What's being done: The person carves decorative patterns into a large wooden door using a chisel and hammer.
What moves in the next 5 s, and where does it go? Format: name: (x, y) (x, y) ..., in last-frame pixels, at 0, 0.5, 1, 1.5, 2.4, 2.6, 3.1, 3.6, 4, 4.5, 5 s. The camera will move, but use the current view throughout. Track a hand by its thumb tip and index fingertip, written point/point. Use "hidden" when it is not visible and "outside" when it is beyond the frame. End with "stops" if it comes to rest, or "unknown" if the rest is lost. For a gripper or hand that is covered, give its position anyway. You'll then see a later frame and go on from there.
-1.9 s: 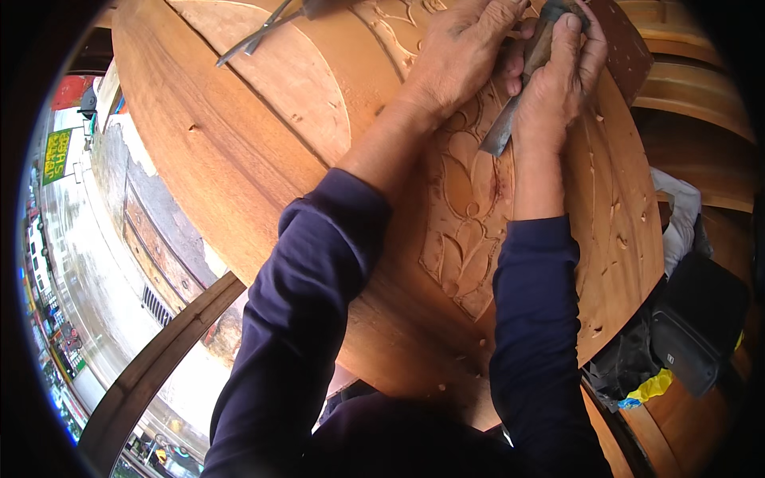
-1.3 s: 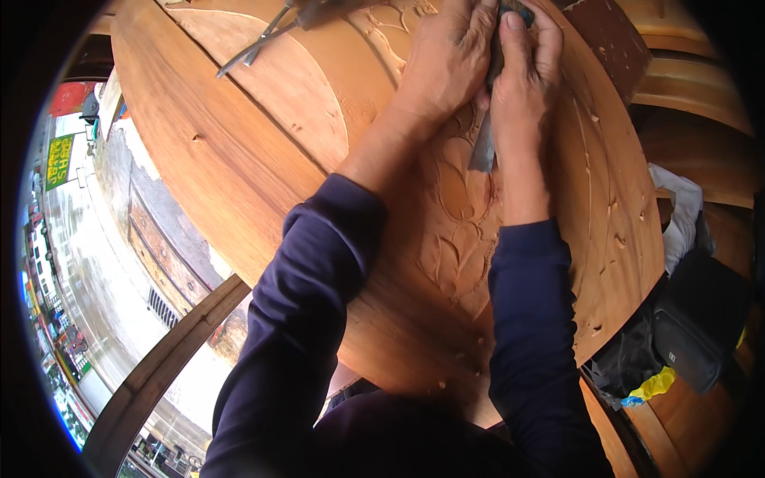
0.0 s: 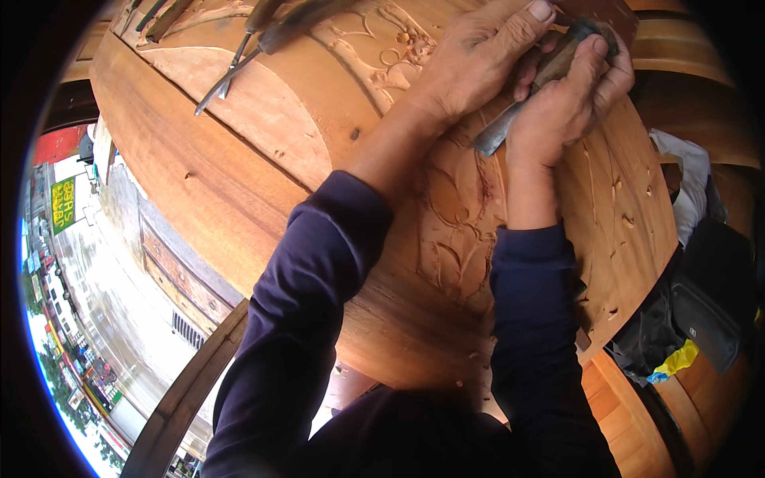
wide wood-handled chisel: (538, 88) (514, 88) (532, 94) (522, 93) (496, 90) (483, 114) (481, 106) (471, 117) (476, 120) (552, 95) (548, 277)
left hand: (547, 4)/outside (537, 8)/(544, 18) outside outside/(579, 20) outside/(522, 0) outside/(490, 10) outside/(484, 10) outside/(453, 17) outside/(451, 19) outside outside
right hand: (599, 42)/(604, 32) (557, 17)/(556, 9) (587, 24)/(577, 28) (578, 27)/(575, 18) (538, 5)/outside (499, 21)/(479, 23) (506, 6)/(490, 5) (483, 9)/(464, 10) (485, 16)/(466, 13) (587, 29)/(582, 18) (544, 320)/(568, 308)

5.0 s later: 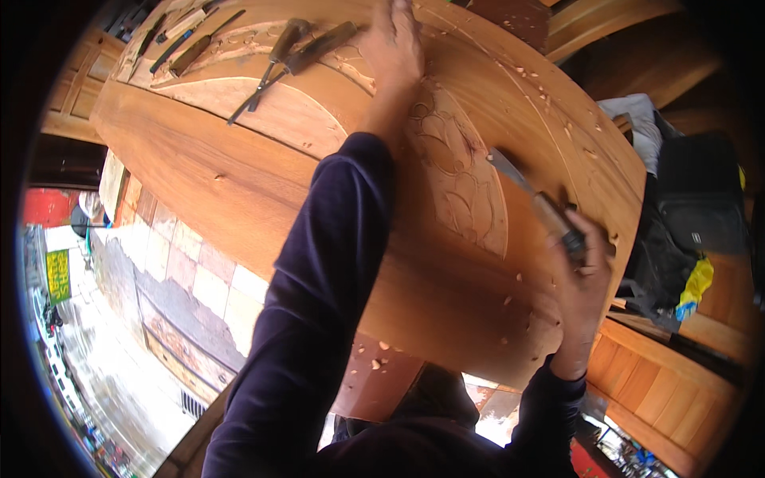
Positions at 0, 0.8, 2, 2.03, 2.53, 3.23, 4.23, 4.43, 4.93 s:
wide wood-handled chisel: (540, 203) (506, 356) (514, 344) (519, 342) (448, 246) (463, 232) (481, 224) (484, 227) (482, 205)
left hand: outside/(402, 3) (333, 182)/(331, 137) (460, 257)/(478, 223) (449, 287)/(473, 257) (477, 286)/(460, 271) (511, 247)/(481, 248) (521, 233)/(498, 239) (524, 229)/(501, 233) (524, 221)/(496, 223)
right hand: (553, 240)/(568, 223) (473, 401)/(488, 368) (488, 379)/(504, 347) (490, 376)/(506, 345) (448, 287)/(436, 284) (466, 275)/(472, 250) (555, 291)/(533, 278) (565, 296)/(546, 289) (537, 252)/(522, 249)

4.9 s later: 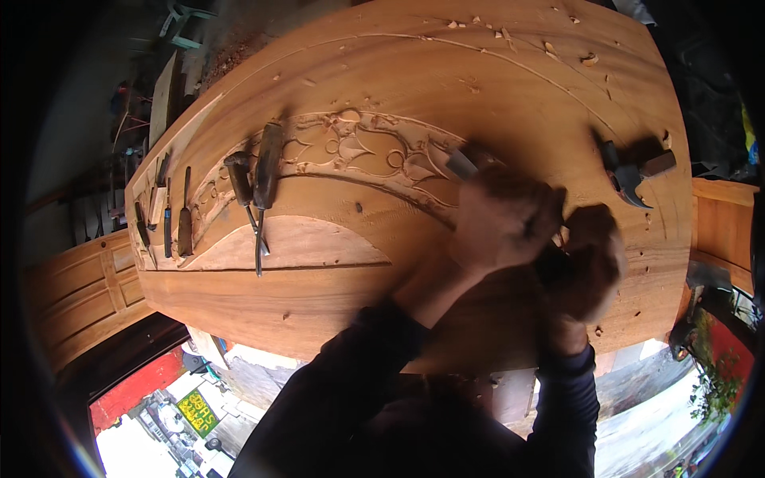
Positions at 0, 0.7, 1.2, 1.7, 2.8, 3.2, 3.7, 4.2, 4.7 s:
wide wood-handled chisel: (508, 215) (512, 230) (524, 229) (525, 229) (525, 233) (527, 225) (524, 215) (524, 212) (525, 223)
left hand: (560, 207)/(533, 224) (560, 225)/(534, 240) (577, 226)/(553, 245) (579, 228)/(557, 245) (575, 230)/(553, 245) (573, 219)/(550, 237) (569, 200)/(541, 226) (561, 193)/(536, 220) (574, 217)/(547, 240)
right hand: (587, 241)/(572, 240) (572, 270)/(560, 253) (728, 330)/(701, 283) (733, 352)/(719, 326) (713, 339)/(693, 330) (709, 298)/(680, 286) (655, 259)/(634, 247) (686, 244)/(666, 238) (677, 313)/(664, 292)

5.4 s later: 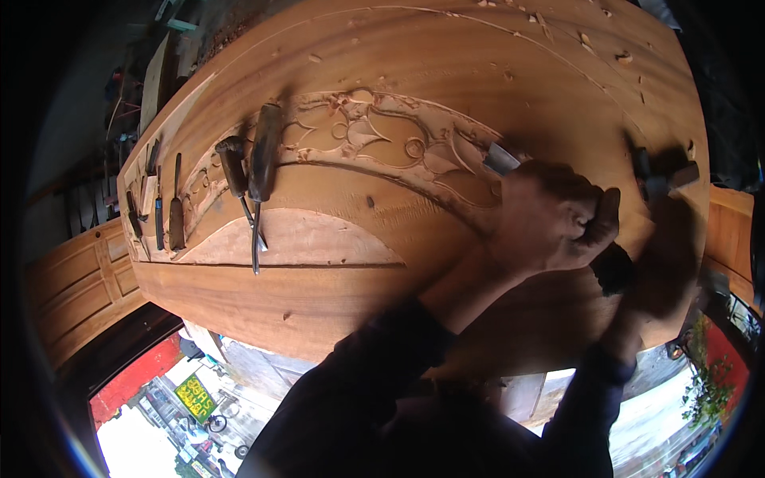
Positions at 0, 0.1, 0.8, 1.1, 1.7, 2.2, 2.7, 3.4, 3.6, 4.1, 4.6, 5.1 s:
wide wood-handled chisel: (555, 213) (548, 208) (544, 204) (551, 211) (547, 197) (555, 193) (553, 200) (609, 246) (595, 224) (591, 224) (490, 85) (507, 95)
left hand: (609, 194)/(580, 222) (599, 188)/(571, 216) (602, 191)/(576, 216) (608, 198)/(583, 221) (598, 176)/(572, 207) (608, 167)/(583, 197) (619, 196)/(592, 209) (658, 250)/(657, 227) (650, 227)/(648, 205) (617, 181)/(600, 160) (488, 130)/(480, 115) (492, 142)/(493, 134)
right hand: (711, 258)/(692, 244) (692, 232)/(669, 233) (687, 239)/(663, 239) (707, 308)/(690, 293) (682, 236)/(657, 225) (708, 226)/(686, 220) (694, 215)/(672, 211) (669, 145)/(648, 146) (631, 125)/(614, 121) (659, 196)/(637, 161) (480, 0)/(464, 10) (510, 12)/(490, 21)

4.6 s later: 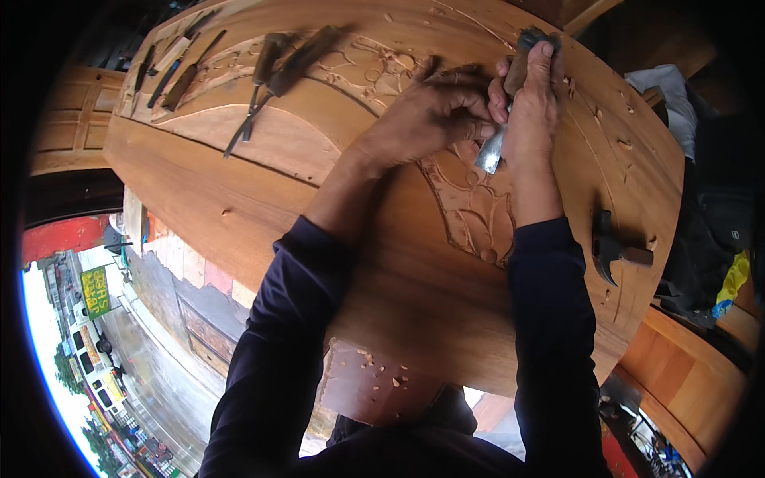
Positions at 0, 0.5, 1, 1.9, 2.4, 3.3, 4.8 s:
wide wood-handled chisel: (512, 103) (521, 114) (531, 129) (545, 142) (559, 118) (456, 68) (460, 72)
left hand: (491, 134)/(491, 123) (490, 146)/(493, 142) (497, 146)/(494, 144) (499, 131)/(499, 131) (466, 228)/(472, 202) outside outside
right hand: (541, 42)/(525, 45) (557, 57)/(539, 59) (583, 81)/(569, 81) (604, 103)/(591, 100) (596, 69)/(587, 66) outside outside/(437, 2)

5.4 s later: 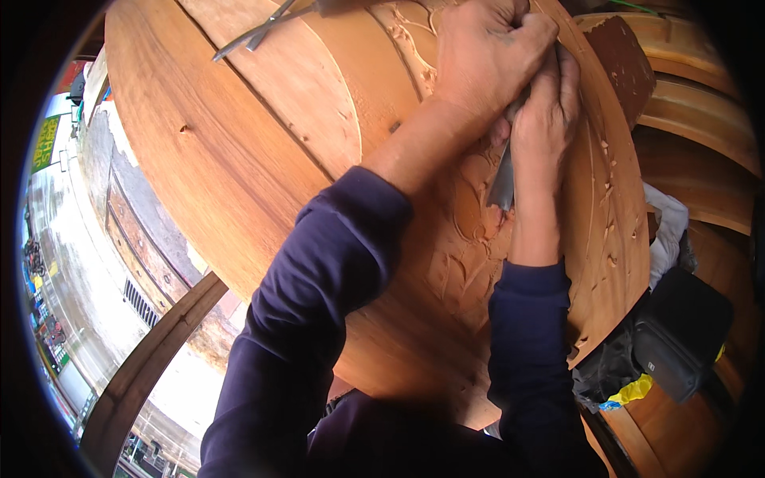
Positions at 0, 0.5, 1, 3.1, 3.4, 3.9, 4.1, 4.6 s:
wide wood-handled chisel: (516, 129) (522, 128) (541, 123) (530, 121) (530, 127) (516, 135) (540, 131) (532, 306)
left hand: (545, 16)/(531, 40) (547, 19)/(527, 36) (581, 24)/(572, 25) (572, 27)/(572, 26) (570, 21)/(557, 34) (556, 13)/(546, 39) (546, 2)/(539, 26) (494, 205)/(502, 154)
right hand: (555, 50)/(547, 36) (560, 54)/(541, 43) (598, 63)/(575, 48) (598, 45)/(577, 32) (592, 48)/(568, 37) (580, 46)/(550, 37) (598, 61)/(568, 53) (535, 344)/(562, 319)

